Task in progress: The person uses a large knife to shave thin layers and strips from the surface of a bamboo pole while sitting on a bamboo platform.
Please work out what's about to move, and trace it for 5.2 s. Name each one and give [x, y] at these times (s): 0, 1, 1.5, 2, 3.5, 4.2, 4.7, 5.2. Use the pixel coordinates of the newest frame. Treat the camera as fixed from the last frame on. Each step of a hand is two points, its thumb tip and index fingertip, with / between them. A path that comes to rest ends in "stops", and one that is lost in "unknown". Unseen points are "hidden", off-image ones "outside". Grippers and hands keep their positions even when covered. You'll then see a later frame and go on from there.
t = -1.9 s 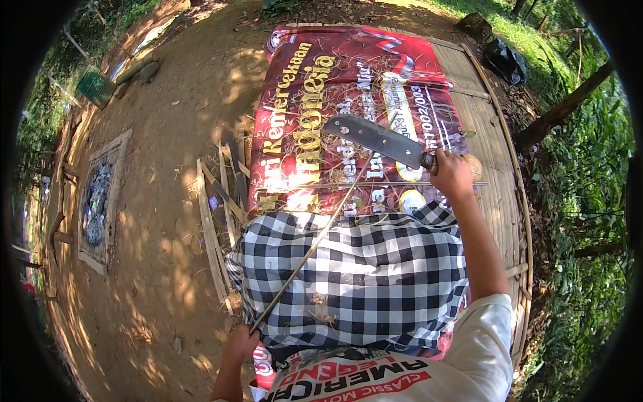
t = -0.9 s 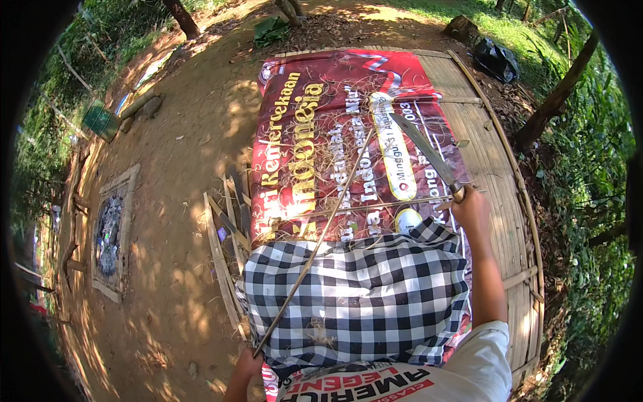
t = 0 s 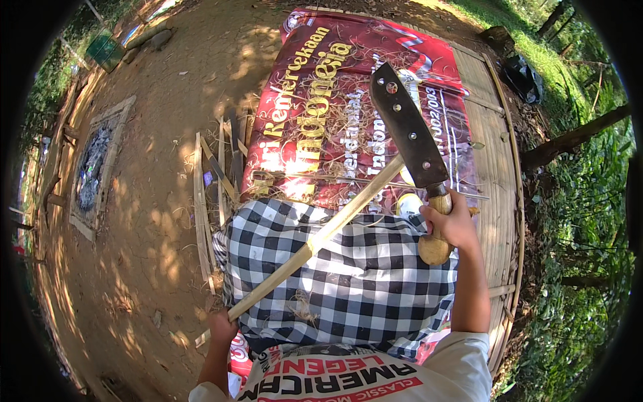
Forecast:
large knife with wooden handle: [415, 146] [428, 165] [418, 192] [418, 193] [353, 224] [352, 209] [382, 194] [380, 219]
left hand: [233, 317]/[230, 313] [236, 311]/[231, 310] [232, 315]/[230, 312] [230, 319]/[230, 317] [221, 326]/[221, 322] [233, 320]/[232, 319] [234, 317]/[234, 313] [234, 325]/[223, 321]
right hand: [422, 209]/[427, 200] [428, 246]/[434, 234] [409, 269]/[410, 259] [414, 269]/[416, 259] [383, 288]/[381, 277] [357, 281]/[357, 271] [375, 269]/[377, 262] [374, 278]/[379, 272]

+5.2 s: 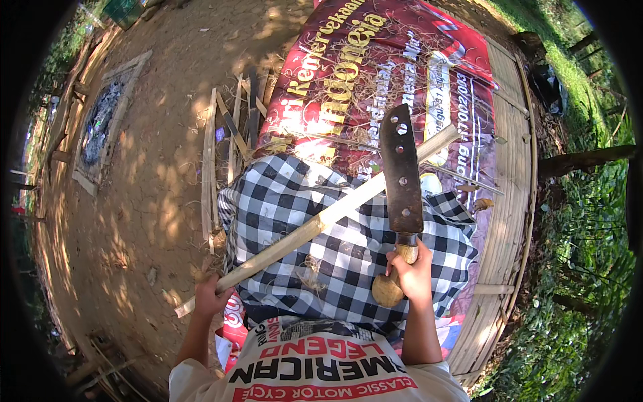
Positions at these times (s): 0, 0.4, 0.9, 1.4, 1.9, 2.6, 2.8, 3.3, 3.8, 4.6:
large knife with wooden handle: [404, 192] [374, 189] [309, 208] [327, 192] [356, 186] [336, 180] [343, 175] [520, 122] [348, 188] [379, 188]
long flat bamboo strip: [320, 222] [315, 209] [309, 204] [311, 205] [317, 205] [333, 162] [334, 164] [311, 170] [313, 203] [324, 209]
left hand: [232, 289]/[221, 284] [241, 283]/[235, 289] [252, 277]/[247, 290] [253, 277]/[248, 288] [260, 270]/[252, 283] [254, 265]/[244, 269] [254, 265]/[244, 270] [243, 280]/[234, 285] [253, 274]/[240, 277] [263, 272]/[245, 276]
right hand: [390, 253]/[395, 247] [378, 258]/[385, 247] [364, 229]/[368, 213] [373, 202]/[380, 191] [405, 190]/[407, 182] [376, 199]/[384, 189] [385, 188]/[393, 173] [516, 166]/[517, 171] [399, 206]/[408, 196] [429, 202]/[432, 192]

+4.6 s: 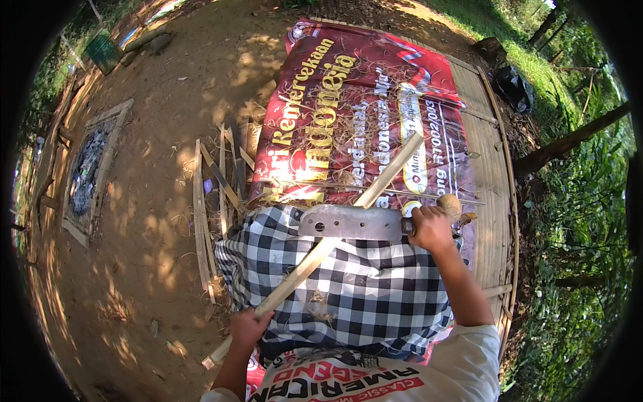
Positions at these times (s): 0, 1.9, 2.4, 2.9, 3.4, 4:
large knife with wooden handle: [370, 224] [326, 232] [352, 205] [357, 197] [420, 140] [361, 203]
long flat bamboo strip: [321, 250] [313, 247] [325, 226] [319, 223] [328, 228] [311, 220]
right hand: [416, 229]/[418, 219] [375, 240]/[376, 231] [390, 231]/[394, 220] [394, 226]/[399, 216] [437, 179]/[444, 176] [402, 204]/[407, 195]

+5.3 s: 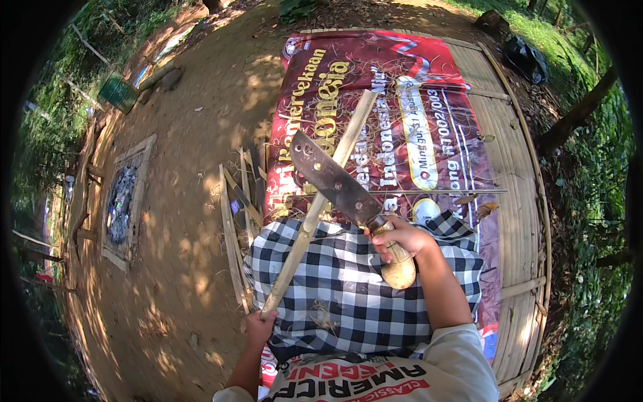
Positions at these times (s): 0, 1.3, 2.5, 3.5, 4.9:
large knife with wooden handle: [345, 192] [353, 196] [357, 202] [367, 213] [327, 242]
long flat bamboo strip: [312, 217] [307, 222] [310, 222] [318, 232] [304, 224]
right hand: [372, 243]/[367, 237] [417, 227]/[382, 209] [453, 220]/[380, 220] [406, 277]/[399, 241] [359, 322]/[357, 283]

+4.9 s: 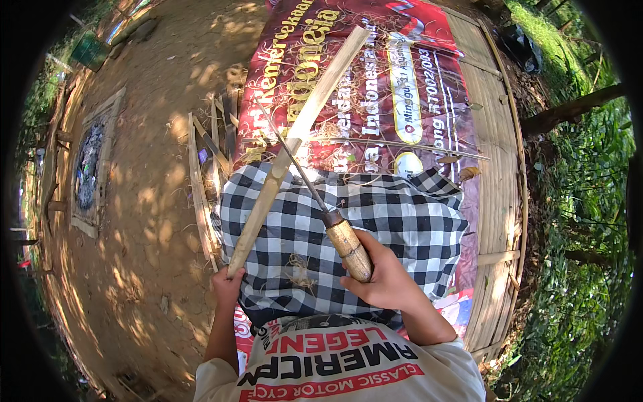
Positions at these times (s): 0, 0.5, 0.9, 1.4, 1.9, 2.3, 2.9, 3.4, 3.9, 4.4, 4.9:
large knife with wooden handle: [310, 187] [316, 186] [371, 151] [357, 146] [344, 175] [359, 170] [407, 164] [369, 174] [381, 167] [333, 186] [353, 168]
long flat bamboo strip: [278, 170] [283, 169] [298, 201] [299, 200] [312, 204] [319, 214] [316, 215] [312, 206] [307, 205] [297, 210] [307, 209]
left hand: [243, 268]/[237, 272] [242, 272]/[233, 273] [237, 283]/[224, 286] [238, 283]/[232, 286] [238, 281]/[233, 284] [239, 283]/[235, 283] [237, 286]/[236, 283] [236, 286]/[234, 285] [236, 288]/[236, 288] [240, 287]/[239, 289] [242, 284]/[239, 288]
right hand: [344, 280]/[343, 235] [346, 277]/[346, 233] [379, 247]/[371, 216] [371, 238]/[377, 221] [364, 259]/[368, 246] [368, 263]/[370, 248] [391, 257]/[398, 244] [382, 267]/[386, 256] [382, 260]/[386, 248] [366, 273]/[369, 261] [369, 264]/[373, 252]

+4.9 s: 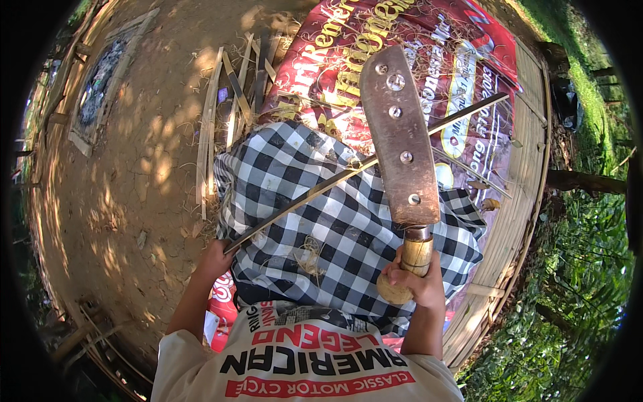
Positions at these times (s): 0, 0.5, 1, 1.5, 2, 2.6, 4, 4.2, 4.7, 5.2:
large knife with wooden handle: [407, 168] [426, 168] [368, 190] [346, 200] [352, 202] [402, 184] [393, 178] [354, 201] [366, 188] [341, 204]
right hand: [392, 273]/[398, 261] [393, 270]/[399, 258] [371, 287]/[376, 273] [362, 293]/[364, 276] [358, 295]/[359, 279] [380, 285]/[383, 271] [372, 277]/[374, 262] [364, 286]/[364, 272] [366, 280]/[366, 264] [354, 289]/[352, 275]

